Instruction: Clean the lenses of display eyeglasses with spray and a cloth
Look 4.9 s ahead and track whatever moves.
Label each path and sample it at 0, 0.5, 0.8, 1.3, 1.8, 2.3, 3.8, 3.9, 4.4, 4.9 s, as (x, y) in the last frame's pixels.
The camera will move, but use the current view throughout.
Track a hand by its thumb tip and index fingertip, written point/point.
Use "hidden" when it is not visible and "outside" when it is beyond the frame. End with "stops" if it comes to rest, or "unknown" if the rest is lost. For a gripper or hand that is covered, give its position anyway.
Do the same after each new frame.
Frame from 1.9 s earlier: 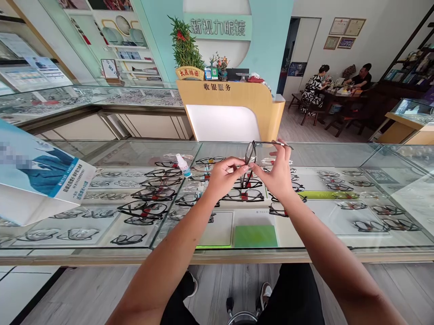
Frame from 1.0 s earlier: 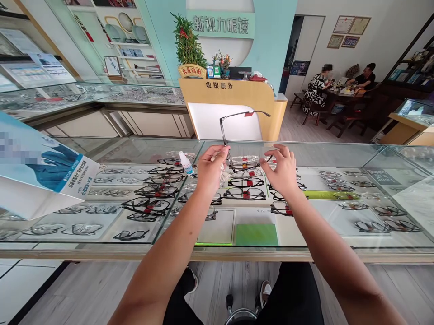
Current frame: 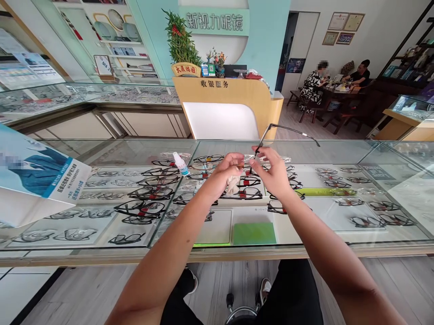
dark-framed eyeglasses with red tag: (258, 150) (262, 148) (261, 149) (260, 151) (260, 150) (253, 154) (251, 156) (252, 154) stops
small white spray bottle with blue label: (181, 164) (181, 164) (181, 164) (181, 158) (178, 149) (222, 160) (227, 166) (231, 168) (219, 162) (181, 153)
beige cleaning cloth: (233, 184) (252, 211) (248, 219) stops
left hand: (242, 173)/(243, 161) (251, 222)/(254, 211) (248, 192)/(246, 186) (190, 162)/(173, 151) (187, 149)/(179, 145) (221, 147)/(230, 149) (232, 157)/(233, 165) (236, 159)/(235, 168) (222, 151)/(225, 160) (189, 155)/(185, 156)
right hand: (250, 161)/(250, 153) (254, 155)/(255, 149) (255, 155)/(254, 151) (255, 157)/(253, 153) (253, 158)/(252, 153) (248, 161)/(244, 161) (249, 160)/(240, 163) (251, 158)/(241, 161) (253, 156)/(243, 158) (254, 157)/(245, 157)

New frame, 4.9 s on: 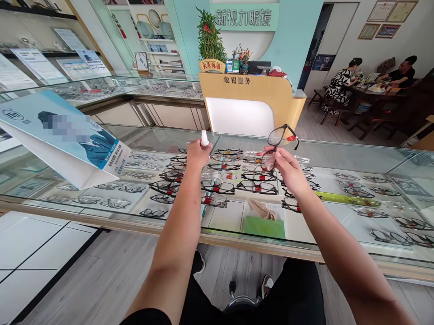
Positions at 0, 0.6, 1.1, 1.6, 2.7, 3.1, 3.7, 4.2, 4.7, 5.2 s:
dark-framed eyeglasses with red tag: (275, 148) (274, 148) (281, 142) (282, 141) (273, 150) (264, 158) (264, 159) (263, 161) (260, 162) (259, 161)
small white spray bottle with blue label: (204, 143) (205, 151) stops
beige cleaning cloth: (262, 210) (262, 210) (262, 210) (269, 208) (254, 168) (247, 156) (251, 152) (256, 151) (260, 151) (255, 152)
left hand: (210, 145)/(207, 145) (210, 157)/(204, 150) (224, 145)/(220, 139) (267, 212)/(267, 212) (256, 150)/(253, 154) (244, 140)/(242, 147) (250, 152)/(248, 157) (254, 154)/(250, 162) (259, 151)/(250, 148) (259, 158)/(252, 157)
right hand: (274, 151)/(264, 151) (275, 150)/(264, 152) (281, 146)/(269, 146) (282, 144)/(271, 144) (275, 156)/(264, 157) (264, 162)/(256, 169) (264, 163)/(258, 172) (262, 162)/(257, 174) (259, 166)/(256, 177) (260, 166)/(255, 177)

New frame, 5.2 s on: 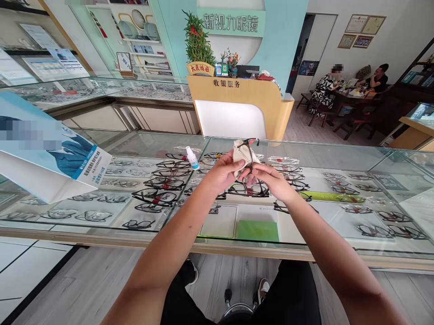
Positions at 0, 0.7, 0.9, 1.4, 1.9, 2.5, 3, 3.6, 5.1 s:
beige cleaning cloth: (244, 156) (241, 156) (241, 156) (238, 156) (235, 159) (241, 157) (241, 157) (237, 158) (240, 164)
left hand: (249, 162)/(243, 162) (254, 166)/(245, 165) (254, 165)/(248, 163) (254, 161)/(246, 167) (239, 148)/(245, 160) (249, 165)/(245, 157) (256, 166)/(246, 160) (252, 159)/(247, 161) (242, 156)/(242, 163)

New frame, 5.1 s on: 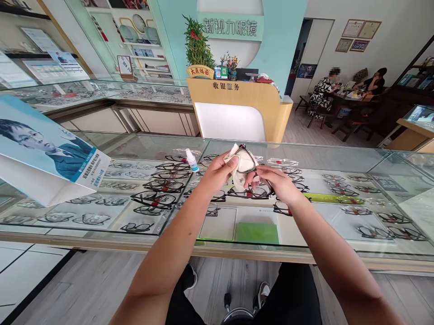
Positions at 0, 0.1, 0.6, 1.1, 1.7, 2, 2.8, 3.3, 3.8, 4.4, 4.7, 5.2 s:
dark-framed eyeglasses with red tag: (253, 169) (253, 169) (246, 172) (264, 157) (258, 159) (257, 159) (260, 157) (258, 159) (258, 160) (261, 157) (259, 159) (263, 157)
beige cleaning cloth: (240, 166) (241, 165) (237, 165) (245, 166) (251, 179) (250, 180) (252, 177) (249, 177) (250, 181) (253, 175) (250, 175) (254, 180)
left hand: (241, 158)/(241, 165) (247, 165)/(244, 162) (240, 153)/(245, 166) (240, 153)/(241, 166) (254, 166)/(253, 177) (255, 169)/(250, 178) (263, 182)/(259, 173) (266, 176)/(259, 166) (255, 164)/(255, 179) (268, 184)/(265, 173) (268, 175)/(260, 173) (256, 166)/(256, 176)
right hand: (253, 171)/(248, 185) (254, 169)/(250, 183) (246, 176)/(237, 192) (267, 158)/(256, 167) (259, 162)/(244, 166) (258, 162)/(244, 166) (262, 158)/(251, 162) (258, 161)/(245, 165) (258, 160)/(245, 165) (262, 157)/(250, 160) (257, 159)/(242, 162) (263, 156)/(252, 161)

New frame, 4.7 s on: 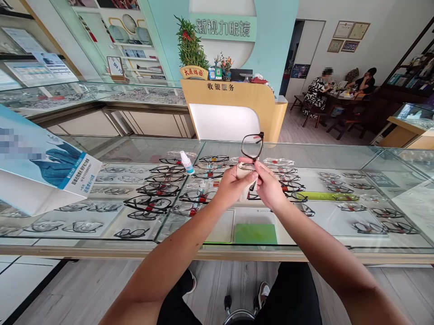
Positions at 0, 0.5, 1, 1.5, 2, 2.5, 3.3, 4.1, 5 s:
dark-framed eyeglasses with red tag: (254, 160) (258, 158) (275, 147) (267, 158) (263, 173) (262, 171) (274, 91) (261, 64) (271, 75)
beige cleaning cloth: (246, 177) (250, 182) (239, 171) (224, 168) (234, 174) (232, 173) (205, 122) (183, 109) (196, 107)
left hand: (263, 176)/(256, 174) (251, 167)/(252, 177) (238, 156)/(241, 162) (242, 165)/(225, 172) (255, 179)/(236, 173) (254, 177)/(237, 170) (260, 116)/(217, 101) (246, 102)/(190, 81) (253, 101)/(212, 87)
right hand: (252, 160)/(238, 164) (259, 157)/(248, 163) (278, 146)/(266, 146) (273, 156)/(264, 173) (266, 171)/(263, 189) (268, 160)/(263, 170) (286, 141)/(285, 160) (285, 114)/(351, 20) (287, 111)/(330, 51)

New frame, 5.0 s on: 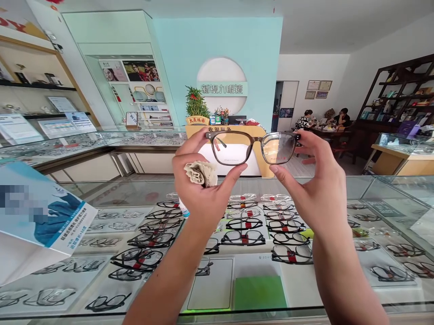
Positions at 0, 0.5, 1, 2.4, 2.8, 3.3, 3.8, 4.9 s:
beige cleaning cloth: (201, 173) (202, 173) (203, 173) (210, 174) (209, 171) (212, 168) (214, 167) hidden
right hand: (273, 166)/(295, 128) (275, 167)/(299, 127) (274, 168)/(297, 128) (270, 167)/(287, 135) (270, 167)/(292, 131) (273, 167)/(296, 126) (275, 167)/(300, 123) (268, 169)/(292, 130)

